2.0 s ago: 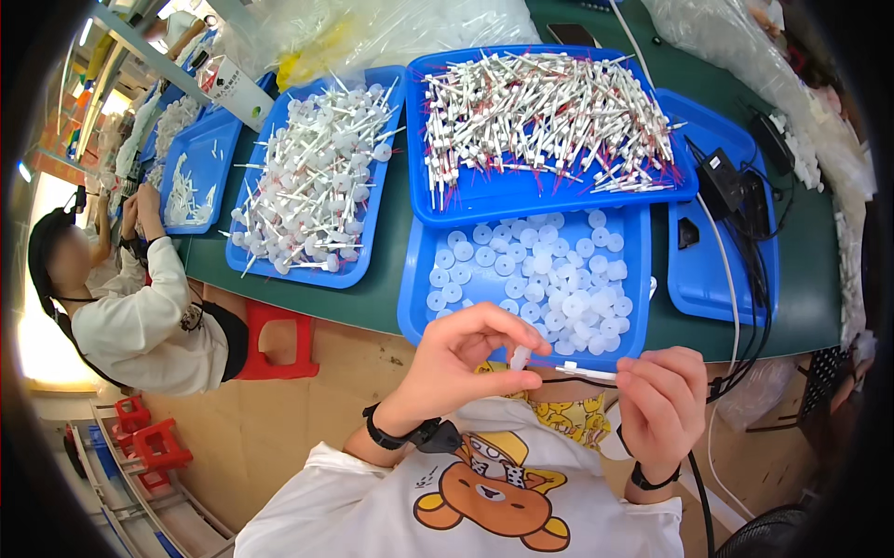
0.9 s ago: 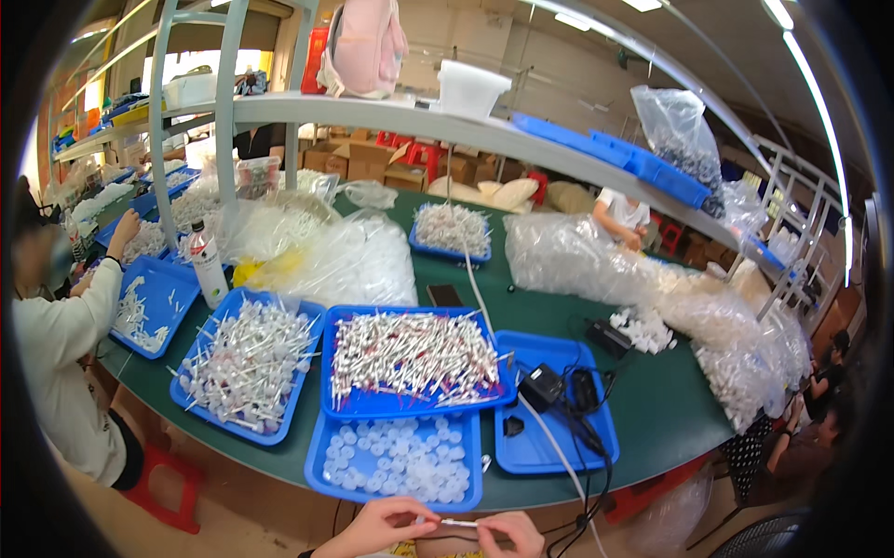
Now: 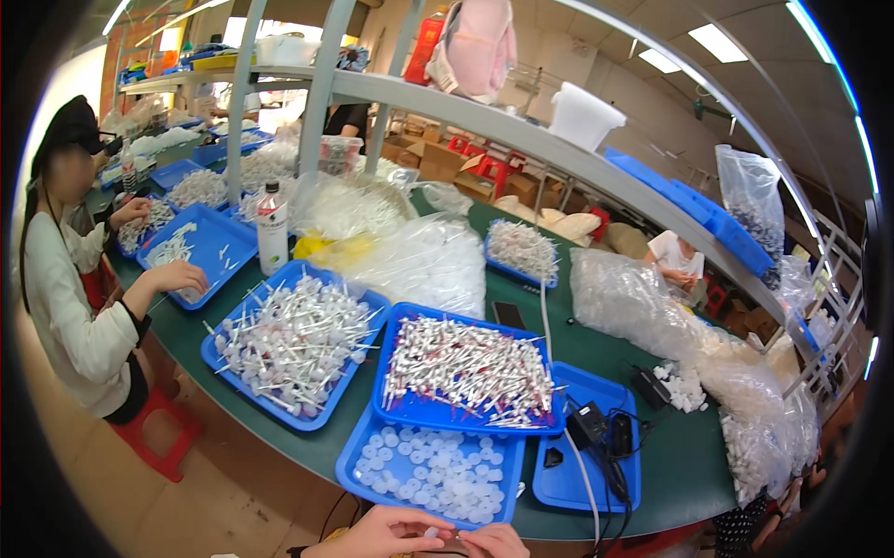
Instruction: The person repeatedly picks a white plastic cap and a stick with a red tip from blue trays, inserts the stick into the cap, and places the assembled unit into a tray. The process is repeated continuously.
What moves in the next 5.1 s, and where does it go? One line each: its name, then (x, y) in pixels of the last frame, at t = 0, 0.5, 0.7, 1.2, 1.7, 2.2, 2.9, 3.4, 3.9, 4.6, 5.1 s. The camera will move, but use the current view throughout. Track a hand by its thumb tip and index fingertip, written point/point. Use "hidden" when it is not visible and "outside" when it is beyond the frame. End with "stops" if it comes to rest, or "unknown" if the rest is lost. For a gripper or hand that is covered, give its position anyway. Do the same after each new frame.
translucent white plastic cap: (432, 533) (423, 532) (432, 534) (446, 538) (462, 548) (469, 557) outside outside (298, 339) hidden hidden
white stick with red tip: (460, 534) (453, 536) (461, 539) (472, 546) (479, 550) outside outside outside hidden hidden hidden
left hand: (442, 541)/(444, 532) (426, 540)/(432, 524) (434, 544)/(440, 528) (449, 546)/(452, 535) (460, 556)/(469, 539) outside/(473, 547) outside/(462, 552) outside/(454, 557) (307, 354)/(302, 338) (403, 484)/(406, 472) (405, 488)/(401, 480)
right hand: (463, 541)/(466, 535) (462, 549)/(454, 539) (467, 553)/(460, 542) (476, 553)/(477, 546) outside/(486, 552) outside/(484, 557) outside outside (486, 555)/(489, 549) (502, 493)/(505, 487) (495, 406)/(492, 401)

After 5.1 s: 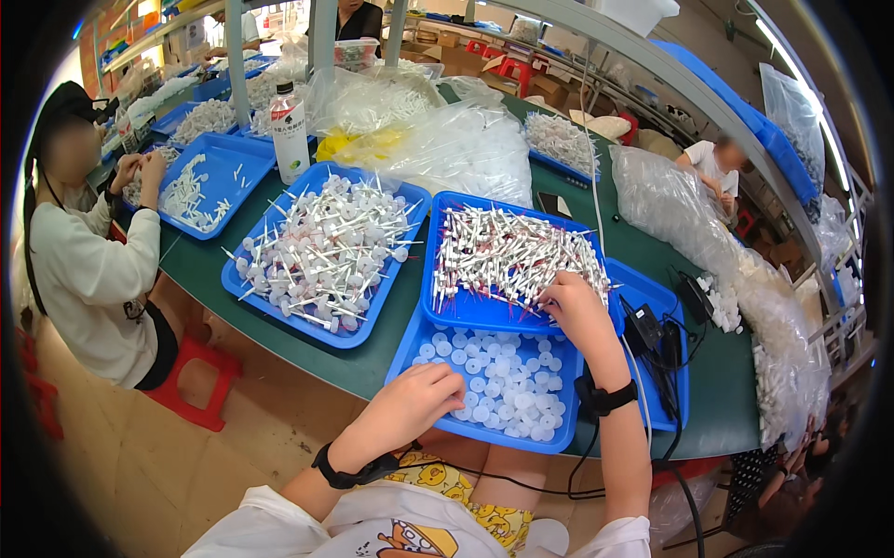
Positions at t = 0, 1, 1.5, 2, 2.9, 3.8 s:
translucent white plastic cap: hidden (501, 435) (519, 445) (522, 445) (534, 460) (513, 479)
white stick with red tip: hidden (550, 453) (560, 462) (552, 466) (550, 465) (523, 479)
left hand: (459, 405)/(455, 396) (497, 452)/(501, 421) (513, 465)/(516, 429) (518, 463)/(519, 430) (528, 478)/(536, 449) (509, 486)/(514, 467)
right hand: (550, 306)/(547, 300) (548, 457)/(550, 439) (555, 467)/(564, 450) (554, 474)/(561, 455) (551, 480)/(562, 455) (515, 480)/(527, 471)

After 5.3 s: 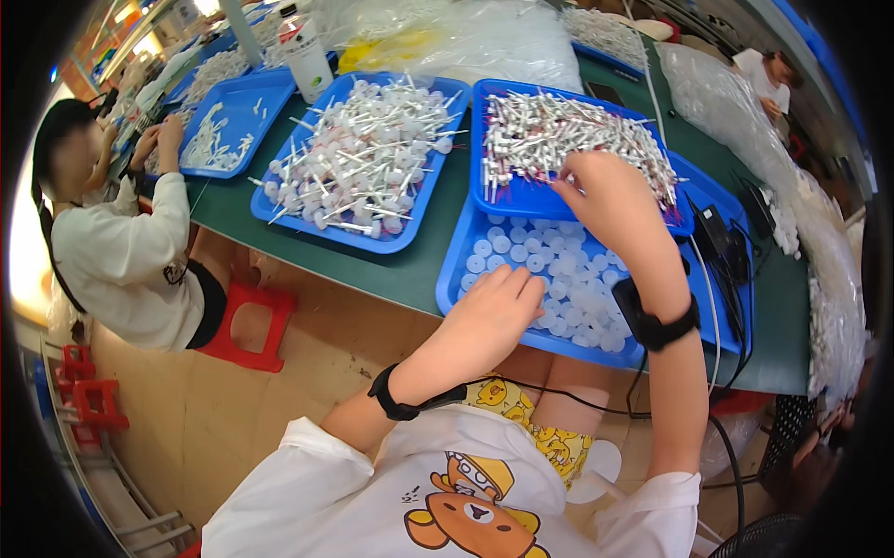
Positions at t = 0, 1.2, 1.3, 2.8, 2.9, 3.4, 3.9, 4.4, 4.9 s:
left hand: (534, 313)/(529, 303) (557, 320)/(559, 294) (558, 319)/(561, 292) (567, 422)/(566, 422) (566, 419)/(565, 418) (567, 410)/(565, 407) (553, 398)/(555, 394) (540, 382)/(541, 376) (559, 369)/(561, 358)
right hand: (561, 187)/(571, 180) (672, 272)/(673, 265) (670, 269)/(671, 263) (330, 427)/(329, 403) (373, 396)/(384, 382) (349, 412)/(364, 412) (396, 448)/(373, 433) (415, 440)/(407, 422) (284, 449)/(304, 454)

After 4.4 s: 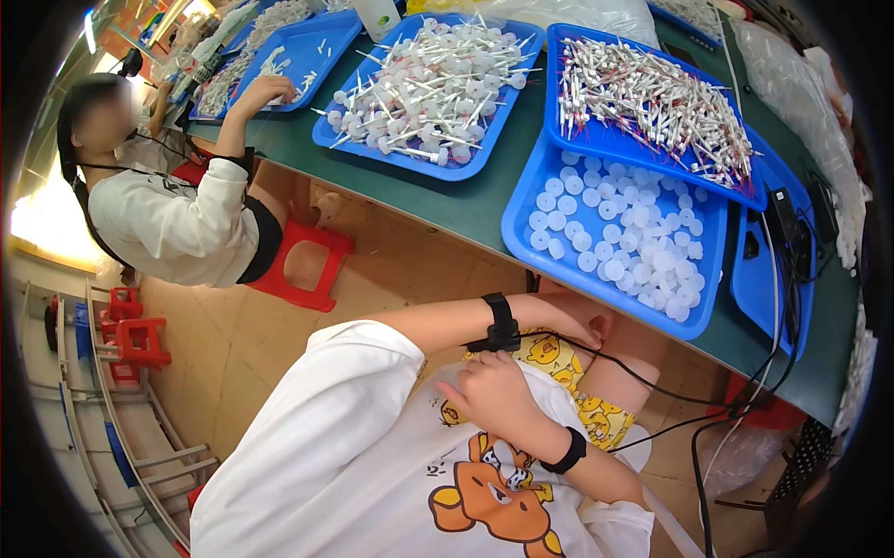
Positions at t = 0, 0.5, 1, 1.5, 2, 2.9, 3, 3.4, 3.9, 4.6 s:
translucent white plastic cap: hidden hidden hidden hidden hidden hidden hidden hidden (628, 310) (628, 259)
left hand: (591, 348)/(593, 341) (612, 337)/(615, 325) (609, 350)/(612, 340) (548, 301)/(547, 294) (493, 251)/(488, 248) (480, 230)/(475, 229) (477, 234)/(471, 233) (506, 354)/(508, 350) (629, 323)/(638, 309) (629, 266)/(637, 256)
right hand: (455, 390)/(450, 370) (315, 381)/(336, 390) (332, 382)/(345, 382) (383, 389)/(385, 384) (341, 406)/(332, 388) (431, 367)/(422, 370) (451, 360)/(445, 366) (538, 419)/(534, 411) (696, 198)/(698, 196) (671, 154)/(681, 157)

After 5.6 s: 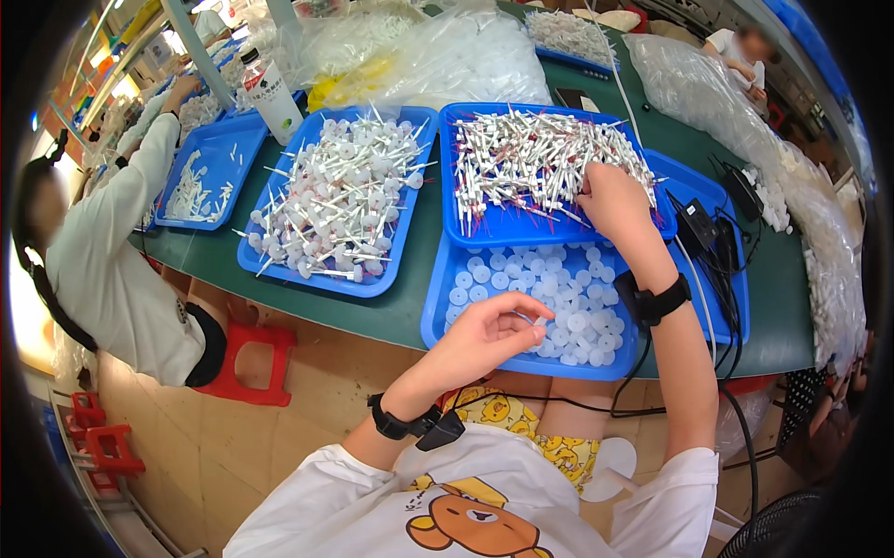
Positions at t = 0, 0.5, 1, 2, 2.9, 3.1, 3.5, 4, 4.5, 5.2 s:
translucent white plastic cap: (541, 324) (538, 320) (533, 314) (540, 353) (551, 372) (551, 373) (552, 371) (547, 373) (515, 369) (490, 391)
white stick with red tip: hidden hidden hidden (587, 359) (568, 376) (563, 376) (562, 373) (555, 375) hidden hidden
left hand: (540, 332)/(548, 317) (538, 329)/(544, 313) (530, 324)/(537, 306) (534, 367)/(540, 334) (545, 388)/(551, 352) (545, 386)/(551, 353) (543, 386)/(553, 354) (539, 387)/(550, 356) (509, 386)/(518, 358) (496, 389)/(495, 380)
right hand: (582, 194)/(591, 189) (594, 192)/(599, 188) (590, 203)/(594, 195) (602, 357)/(601, 345) (567, 386)/(570, 373) (565, 388)/(570, 370) (570, 384)/(572, 367) (565, 386)/(567, 370) (539, 407)/(552, 383) (539, 422)/(539, 403)

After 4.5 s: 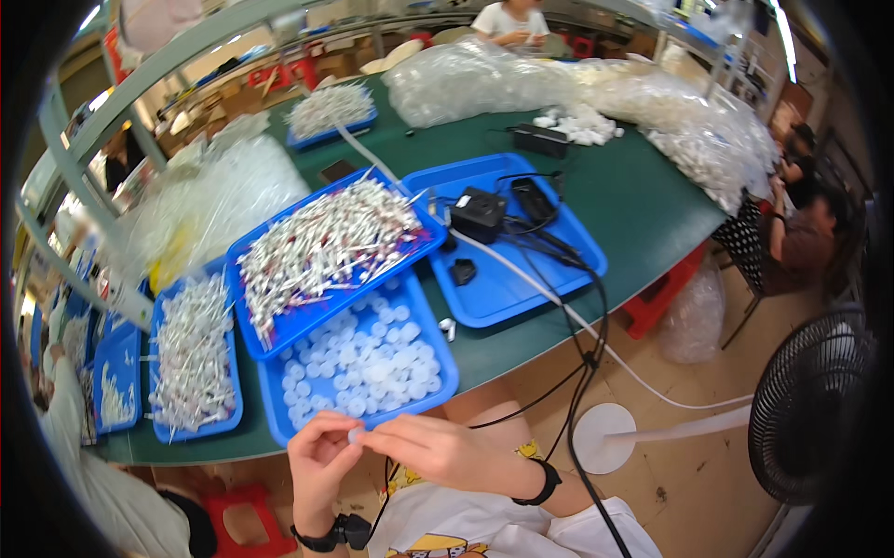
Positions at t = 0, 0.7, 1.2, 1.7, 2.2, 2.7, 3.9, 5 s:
translucent white plastic cap: (356, 435) (357, 460) (347, 453) (316, 442) hidden hidden hidden hidden
white stick with red tip: hidden hidden (360, 453) (339, 436) hidden hidden hidden hidden
white stick with red tip: hidden hidden hidden hidden hidden hidden (407, 235) (348, 389)
left hand: (361, 450)/(351, 425) (362, 456)/(356, 449) (347, 454)/(342, 443) (311, 441)/(303, 427) (218, 393)/(205, 375) (323, 423)/(324, 410) (321, 404)/(317, 390) (329, 389)/(332, 382)
right hand: (381, 459)/(368, 436) (393, 470)/(375, 456) (373, 462)/(362, 445) (351, 447)/(338, 412) (377, 435)/(362, 405) (417, 303)/(416, 297) (416, 243)/(420, 240) (351, 397)/(345, 383)

